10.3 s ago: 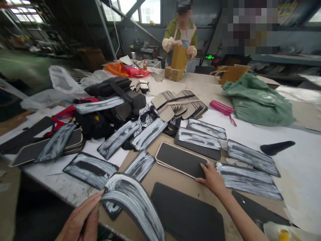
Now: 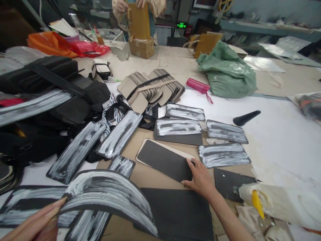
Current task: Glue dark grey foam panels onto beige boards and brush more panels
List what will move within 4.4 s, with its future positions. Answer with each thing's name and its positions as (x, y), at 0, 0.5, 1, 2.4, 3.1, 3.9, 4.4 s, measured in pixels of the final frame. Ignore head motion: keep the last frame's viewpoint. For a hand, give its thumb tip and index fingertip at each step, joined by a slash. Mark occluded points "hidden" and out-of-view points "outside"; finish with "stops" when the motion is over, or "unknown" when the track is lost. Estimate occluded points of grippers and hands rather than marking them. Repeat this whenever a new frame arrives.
glue-coated foam panel: hidden hidden (159, 204) (174, 206) stops
right hand: (185, 180)/(187, 159) (192, 195)/(191, 182) (200, 227)/(192, 229) (190, 170)/(192, 167) (191, 164)/(191, 165) (193, 163)/(193, 166) (193, 162)/(194, 163)

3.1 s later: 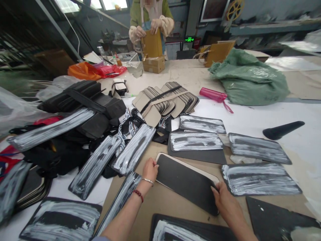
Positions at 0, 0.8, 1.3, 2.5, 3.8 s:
right hand: (214, 188)/(215, 190) (217, 187)/(217, 191) (217, 186)/(218, 188) (214, 185)/(216, 189) (222, 192)/(220, 192)

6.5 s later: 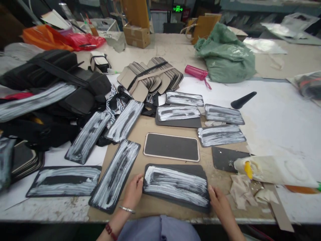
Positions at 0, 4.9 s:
right hand: (210, 187)/(208, 193) (164, 60)/(167, 53)

